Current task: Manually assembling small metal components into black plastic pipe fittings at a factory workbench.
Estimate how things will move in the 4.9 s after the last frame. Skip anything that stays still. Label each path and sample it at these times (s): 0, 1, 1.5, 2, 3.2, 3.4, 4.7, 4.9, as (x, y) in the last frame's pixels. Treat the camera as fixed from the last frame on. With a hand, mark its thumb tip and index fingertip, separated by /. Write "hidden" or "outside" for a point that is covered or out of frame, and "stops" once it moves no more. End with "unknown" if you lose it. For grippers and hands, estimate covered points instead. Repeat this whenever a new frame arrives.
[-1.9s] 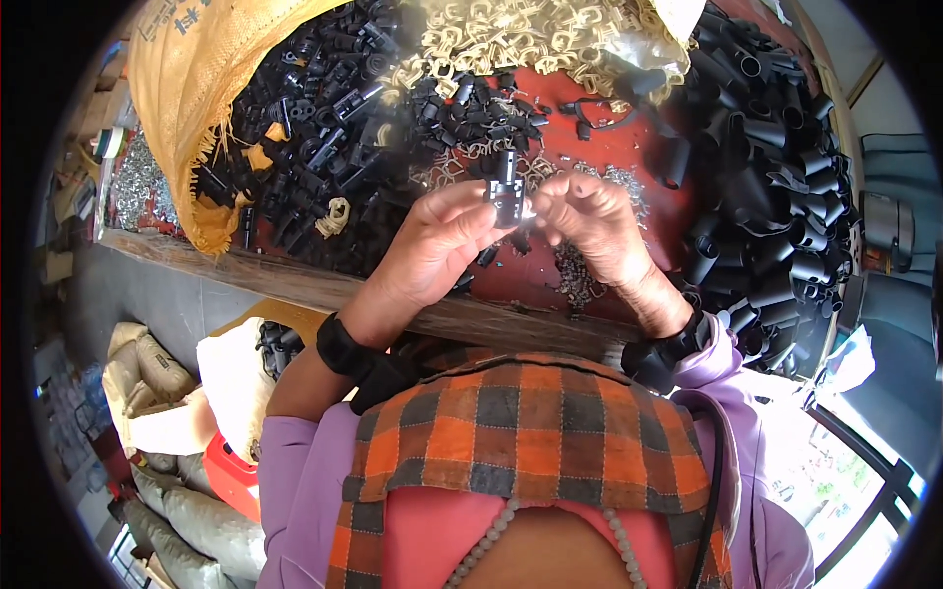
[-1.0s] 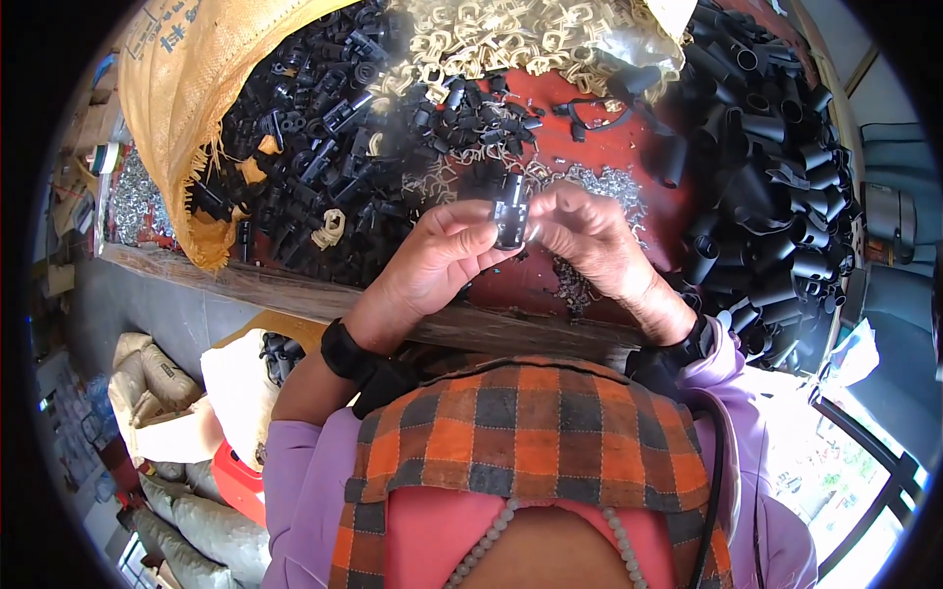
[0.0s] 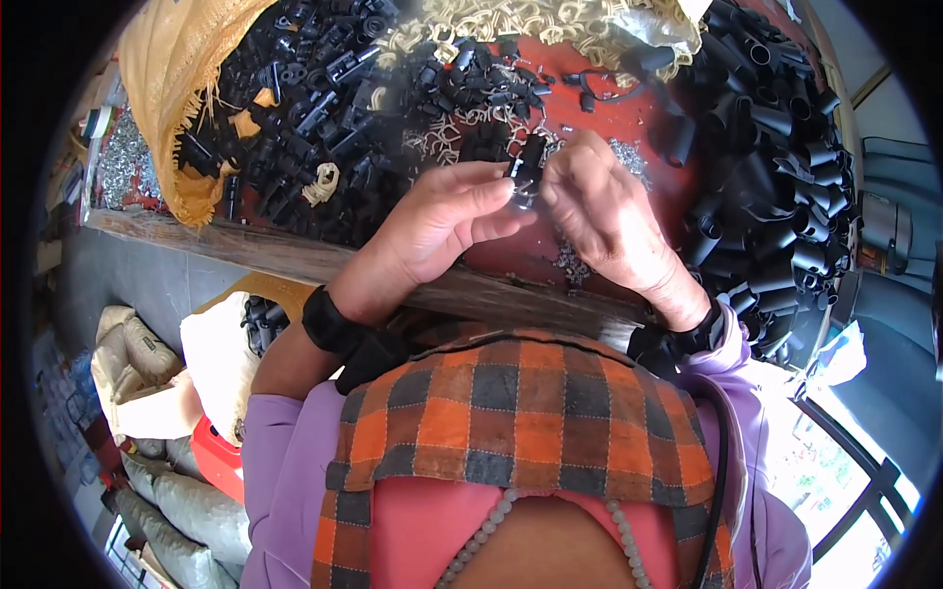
black plastic fitting body: (526, 169) (518, 174) (490, 159) (479, 155) (516, 181) (510, 177) (492, 151) (488, 138)
beige plastic clip: hidden hidden hidden hidden (534, 139) (536, 152) (491, 169) (490, 157)
small black plastic button: hidden hidden hidden hidden hidden hidden (555, 92) (538, 114)
left hand: (492, 180)/(520, 171) (496, 179)/(523, 177) (469, 168)/(496, 164) (457, 176)/(484, 167) (496, 176)/(517, 181) (488, 175)/(513, 178) (475, 166)/(495, 162) (474, 155)/(494, 146)
right hand: (552, 188)/(556, 178) (538, 189)/(545, 171) (548, 63)/(550, 51) (554, 59)/(561, 31) (554, 128)/(545, 130) (551, 136)/(544, 143) (570, 93)/(565, 89) (550, 118)/(541, 112)

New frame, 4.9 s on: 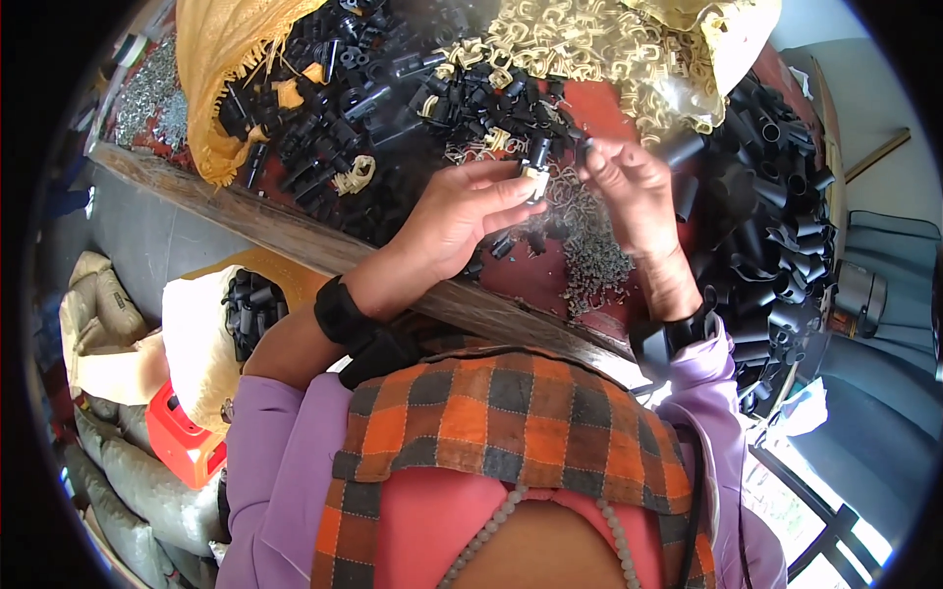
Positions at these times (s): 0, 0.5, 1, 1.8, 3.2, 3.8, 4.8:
black plastic fitting body: (536, 165) (544, 200) (556, 195) (539, 194) hidden hidden hidden
black plastic tube sleeve: (681, 149) (681, 149) (681, 138) (596, 194) (557, 220) hidden (266, 246)
left hand: (523, 177)/(538, 173) (531, 198)/(549, 201) (539, 197)/(552, 203) (528, 199)/(540, 189) (534, 212)/(540, 206) (537, 228)/(549, 186) (240, 244)/(272, 185)
right hand: (592, 159)/(584, 152) (542, 221)/(556, 189) (670, 140)/(700, 137) (605, 205)/(598, 171) (573, 214)/(564, 199) (537, 306)/(507, 203) (549, 234)/(553, 210)

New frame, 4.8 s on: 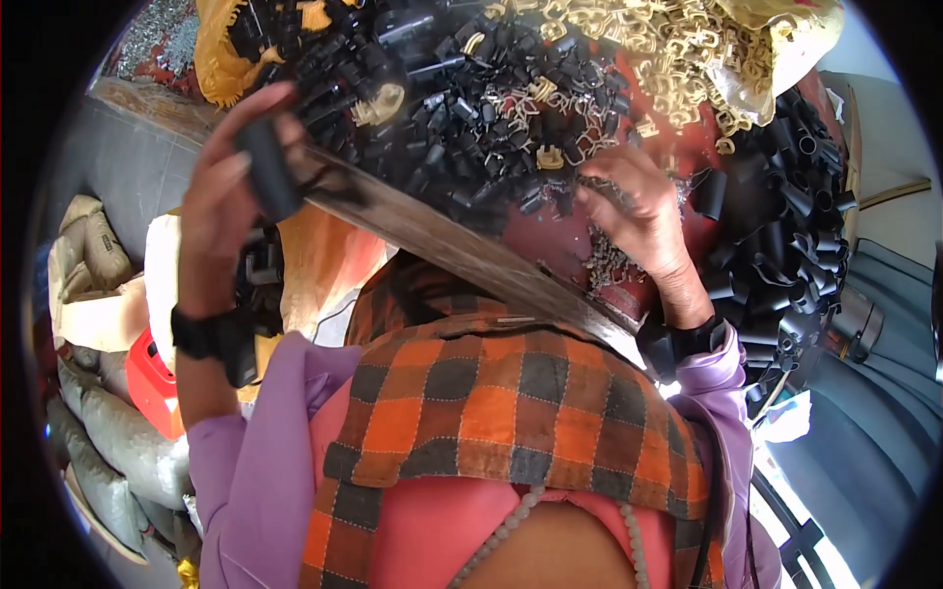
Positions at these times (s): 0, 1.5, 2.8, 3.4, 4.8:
black plastic fitting body: hidden hidden (546, 153) (570, 139) (567, 177)
left hand: (241, 161)/(287, 101) (442, 80)/(454, 62) (559, 175)/(549, 151) (548, 134)/(572, 136) (553, 171)/(568, 177)
right hand: (587, 194)/(594, 169) (583, 183)/(587, 183) (575, 170)/(566, 171) (589, 175)/(593, 176) (570, 192)/(573, 181)

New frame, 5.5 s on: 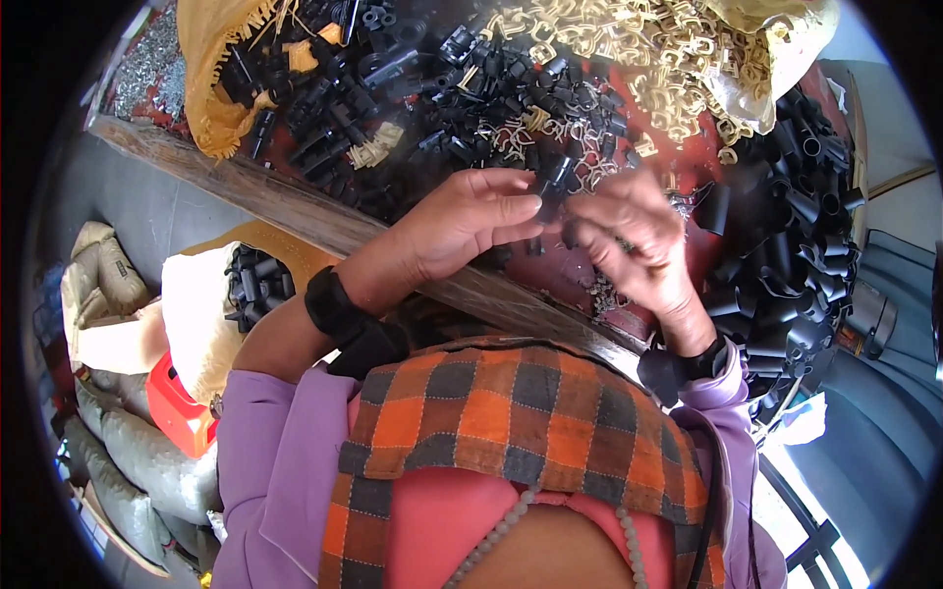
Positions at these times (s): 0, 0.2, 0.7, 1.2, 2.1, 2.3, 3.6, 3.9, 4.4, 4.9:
black plastic fitting body: (554, 186) (560, 175) (557, 176) (534, 174) (545, 177) (541, 177) (551, 189) (551, 192) (549, 186) (544, 175)
left hand: (527, 200)/(546, 190) (527, 199)/(548, 184) (528, 198)/(553, 188) (524, 172)/(556, 171) (525, 184)/(555, 183) (530, 188)/(554, 187) (527, 191)/(547, 191) (523, 193)/(547, 189) (520, 190)/(541, 189) (513, 178)/(535, 175)
right hand: (584, 229)/(580, 197) (555, 248)/(548, 212) (549, 250)/(550, 213) (560, 228)/(567, 208) (560, 220)/(564, 206) (570, 228)/(576, 216) (606, 173)/(615, 160) (602, 171)/(606, 156) (594, 176)/(596, 162) (616, 158)/(613, 163)

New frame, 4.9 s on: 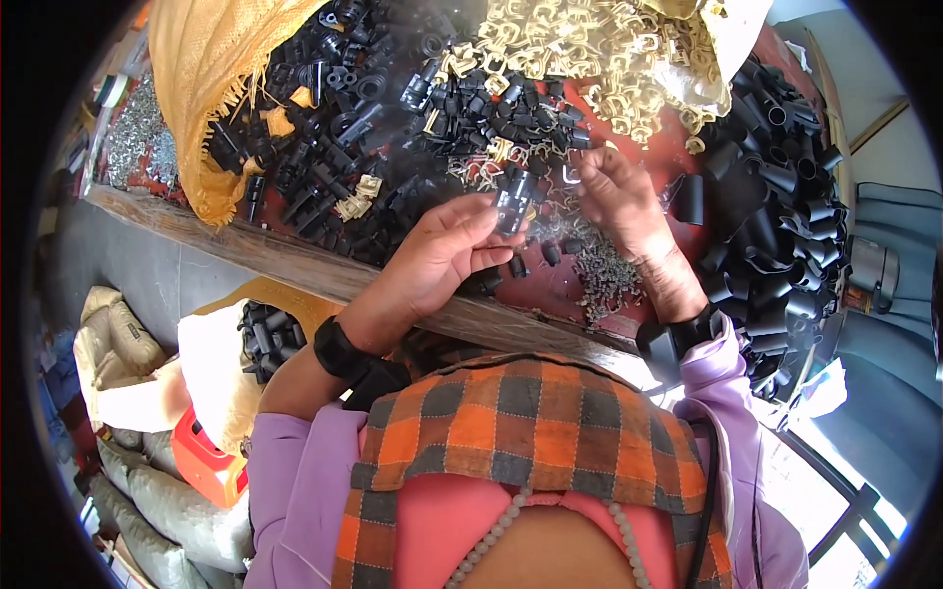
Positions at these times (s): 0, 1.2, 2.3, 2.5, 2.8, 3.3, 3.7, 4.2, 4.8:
black plastic fitting body: (514, 202) (510, 195) (514, 204) (517, 204) (517, 197) (524, 201) (522, 213) (519, 212) (470, 200)
bent metal wire clip: (570, 175) (534, 212) (535, 222) (537, 224) (536, 216) (526, 219) hidden hidden hidden
left hand: (486, 211)/(507, 203) (483, 205)/(516, 200) (486, 215)/(517, 203) (487, 219)/(517, 205) (488, 217)/(509, 198) (497, 219)/(519, 204) (502, 224)/(521, 213) (499, 224)/(517, 214) (453, 220)/(474, 202)
right hand: (582, 172)/(580, 177) (547, 213)/(546, 213) (543, 218)/(538, 215) (544, 218)/(537, 214) (553, 216)/(549, 213) (545, 214)/(553, 211) (539, 229)/(537, 220) (530, 235)/(533, 223) (515, 155)/(514, 143)

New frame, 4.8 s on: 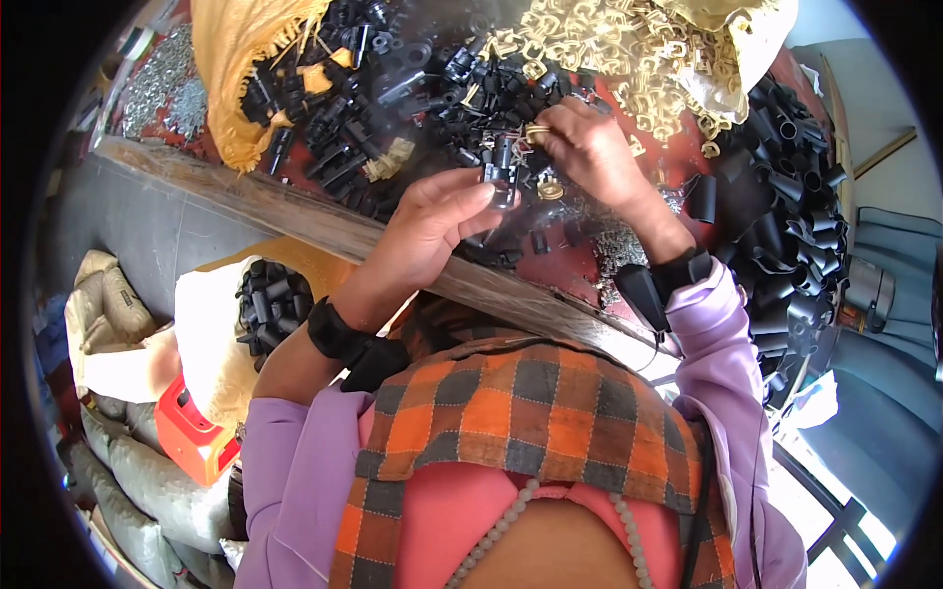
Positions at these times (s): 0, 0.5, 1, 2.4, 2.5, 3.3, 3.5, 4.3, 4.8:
black plastic fitting body: (500, 171) (549, 207) (569, 262) (540, 266) (533, 264) (571, 246) stops
beige plastic clip: (536, 134) (572, 214) (600, 269) (537, 279) (529, 278) (565, 258) (566, 254) (569, 259) hidden
left hand: (483, 187)/(502, 174) (524, 227)/(550, 207) (549, 277)/(566, 261) (528, 282)/(536, 267) (520, 282)/(528, 265) (557, 265)/(564, 245) (559, 263)/(564, 242) stops
right hand: (542, 136)/(542, 125) (576, 204)/(568, 197) (612, 277)/(600, 269) (578, 216)/(585, 208) (574, 211)/(579, 202) (592, 277)/(583, 266) (584, 279)/(579, 270) (587, 267)/(589, 250) (585, 269)/(585, 249)

